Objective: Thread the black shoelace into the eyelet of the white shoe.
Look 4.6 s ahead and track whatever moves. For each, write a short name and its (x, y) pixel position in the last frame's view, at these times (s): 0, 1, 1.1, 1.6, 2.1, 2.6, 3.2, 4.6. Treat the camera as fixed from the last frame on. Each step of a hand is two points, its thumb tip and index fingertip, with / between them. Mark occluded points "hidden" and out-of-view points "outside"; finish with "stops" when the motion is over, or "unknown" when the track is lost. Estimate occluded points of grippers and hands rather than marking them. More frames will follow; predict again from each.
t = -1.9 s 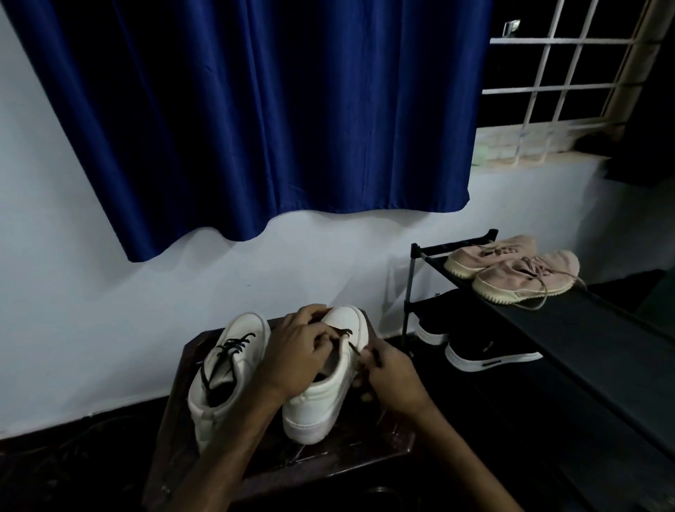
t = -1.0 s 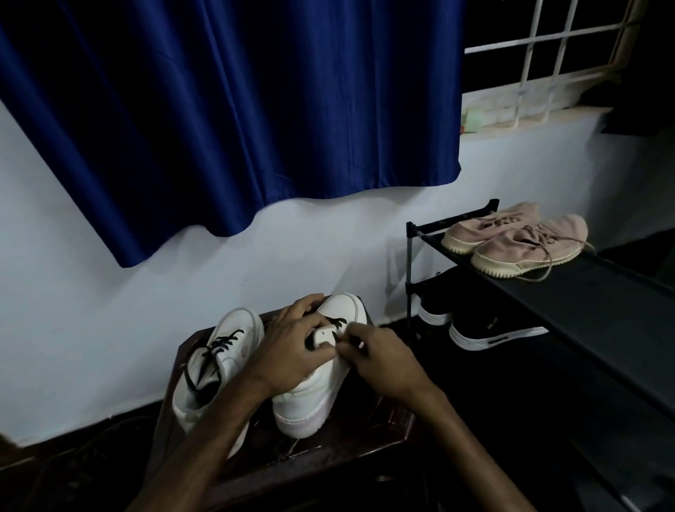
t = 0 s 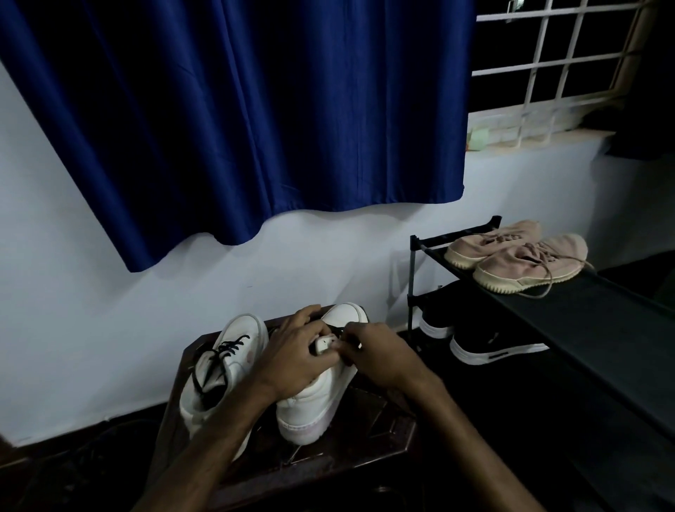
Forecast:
black shoelace: (337, 331) (329, 329) (333, 331) (333, 330) (334, 332) (334, 332) (324, 331) (318, 318)
left hand: (337, 354)/(334, 345) (309, 317)/(314, 312) (308, 317)/(313, 312) (326, 339)/(321, 304) (318, 341)/(321, 301) (308, 339)/(317, 300) (304, 343)/(299, 324) (259, 297)/(249, 295)
right hand: (330, 341)/(347, 352) (335, 340)/(347, 347) (348, 353)/(354, 358) (349, 361)/(349, 354) (347, 355)/(356, 360) (343, 347)/(347, 352) (334, 341)/(343, 350) (326, 197)/(317, 170)

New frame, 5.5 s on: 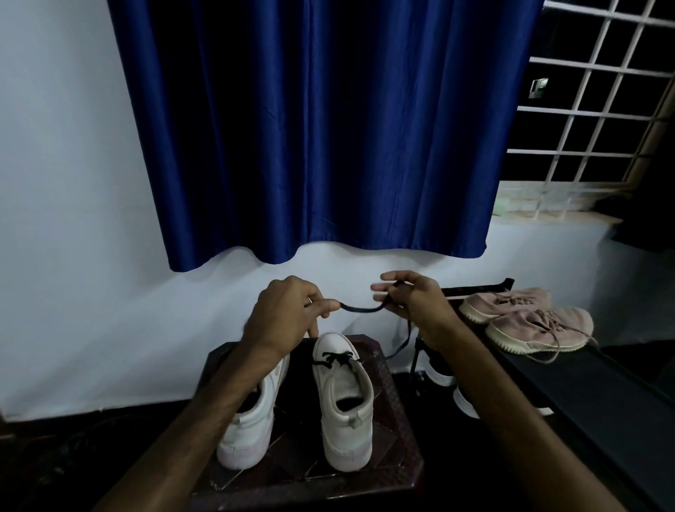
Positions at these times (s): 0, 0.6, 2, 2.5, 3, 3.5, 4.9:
black shoelace: (364, 309) (338, 357) (335, 358) (334, 370) (336, 358) (324, 362) (297, 373)
left hand: (336, 297)/(327, 314) (356, 316)/(343, 303) (333, 373)/(341, 375) (315, 419)/(318, 425) (339, 372)/(336, 384) (276, 355)/(274, 377) (227, 370)/(228, 384)
right hand: (392, 289)/(384, 280) (352, 314)/(349, 329) (349, 364)/(348, 363) (338, 390)/(348, 349) (362, 358)/(373, 360) (368, 359)/(377, 357) (351, 371)/(359, 378)

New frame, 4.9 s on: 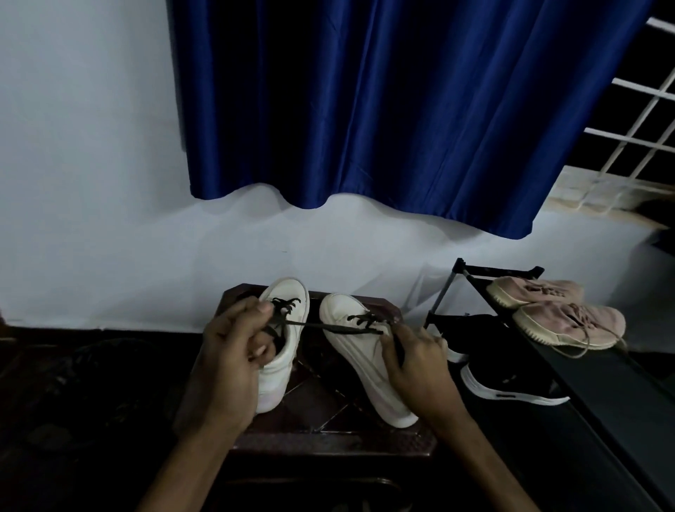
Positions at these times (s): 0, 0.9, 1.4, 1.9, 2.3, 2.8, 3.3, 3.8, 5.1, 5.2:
white sneaker: (368, 359) (397, 360) (397, 360) (397, 360) (397, 360) (406, 370) (396, 371) (381, 366) (377, 376) (376, 373)
black shoelace: (346, 328) (378, 324) (367, 333) (375, 323) (390, 326) (402, 321) (398, 322) (390, 321) hidden hidden
left hand: (269, 312)/(267, 327) (332, 433)/(313, 433) (336, 424)/(325, 421) (339, 250)/(345, 233) (399, 287)/(405, 297) (408, 311)/(402, 314) (406, 319)/(401, 327) (400, 327)/(396, 332) (401, 318)/(389, 327) (401, 326)/(390, 333)
right hand: (384, 334)/(387, 342) (336, 354)/(347, 350) (346, 280)/(359, 282) (374, 231)/(377, 215) (412, 320)/(415, 314) (425, 324)/(420, 327) (417, 327)/(416, 332) (405, 334)/(400, 335) (401, 336)/(400, 336) (398, 337)/(399, 334)

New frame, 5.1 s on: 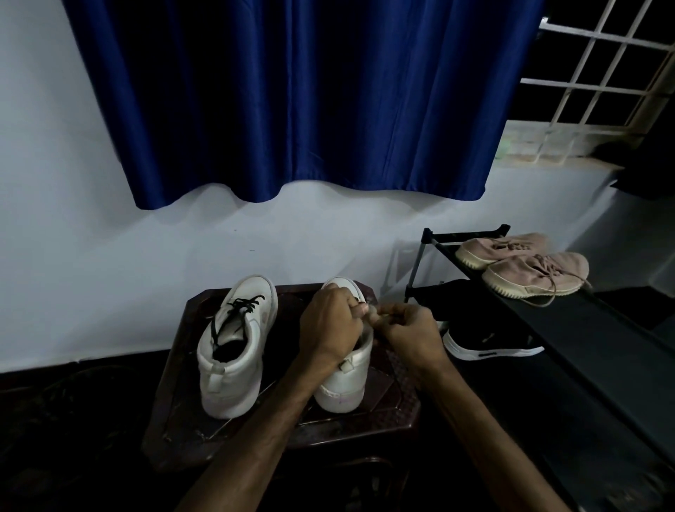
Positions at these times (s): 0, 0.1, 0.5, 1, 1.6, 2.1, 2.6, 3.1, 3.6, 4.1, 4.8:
white sneaker: (346, 359) (344, 357) (339, 346) (342, 346) (347, 348) (349, 345) stops
left hand: (365, 298)/(354, 308) (366, 305)/(355, 314) (371, 312)/(366, 307) (361, 306)/(356, 308) (350, 313)/(354, 308) (354, 315)/(346, 311) (355, 317)/(348, 310) (354, 316)/(348, 310) (356, 315)/(347, 309) (357, 318)/(346, 310) (352, 307)/(335, 305)
right hand: (368, 315)/(367, 315) (365, 316)/(365, 313) (368, 309)/(367, 312) (364, 309)/(365, 305) (358, 302)/(363, 305) (394, 338)/(396, 344) (411, 375)/(411, 374) (382, 331)/(386, 332) (365, 314)/(370, 318) (355, 315)/(362, 316) (356, 316)/(364, 319)

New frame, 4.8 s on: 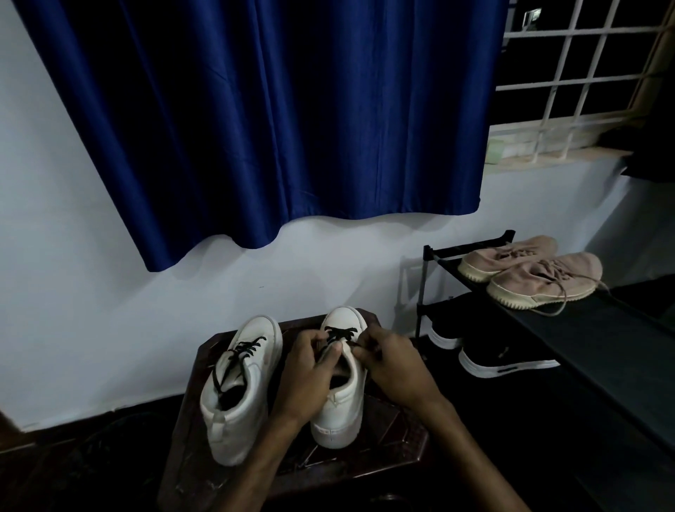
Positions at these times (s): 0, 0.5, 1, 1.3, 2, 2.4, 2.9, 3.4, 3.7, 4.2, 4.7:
white sneaker: (340, 380) (335, 386) (286, 370) stops
black shoelace: (341, 336) (339, 338) (349, 318) (323, 252) (318, 177) (315, 182) (315, 194) (313, 215) (321, 214) (313, 204) (309, 204)
left hand: (346, 342)/(331, 339) (327, 336)/(320, 365) (284, 204)/(288, 225) (273, 106)/(307, 114) outside outside outside outside outside outside outside
right hand: (352, 349)/(360, 352) (355, 349)/(370, 352) (372, 201)/(346, 192) (339, 138)/(319, 122) outside outside outside outside outside outside outside

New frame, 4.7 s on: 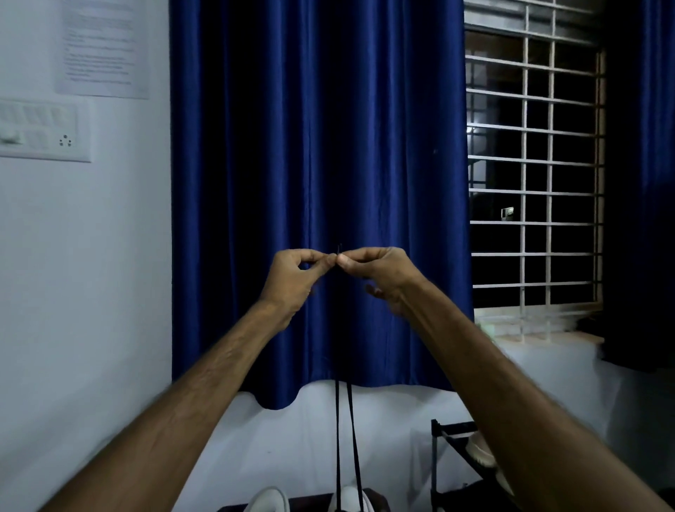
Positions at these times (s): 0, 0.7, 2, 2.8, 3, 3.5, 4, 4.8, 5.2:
white sneaker: (350, 501) (350, 501) (350, 501) outside outside outside outside outside outside
black shoelace: (344, 396) (325, 418) (351, 479) (366, 491) (370, 500) outside outside outside outside
left hand: (336, 252)/(338, 258) (342, 355)/(349, 376) (360, 459)/(358, 465) outside outside outside outside outside outside
right hand: (338, 261)/(338, 261) (392, 325)/(388, 326) (358, 442)/(336, 453) (362, 450)/(361, 477) (373, 464)/(369, 488) outside outside outside outside

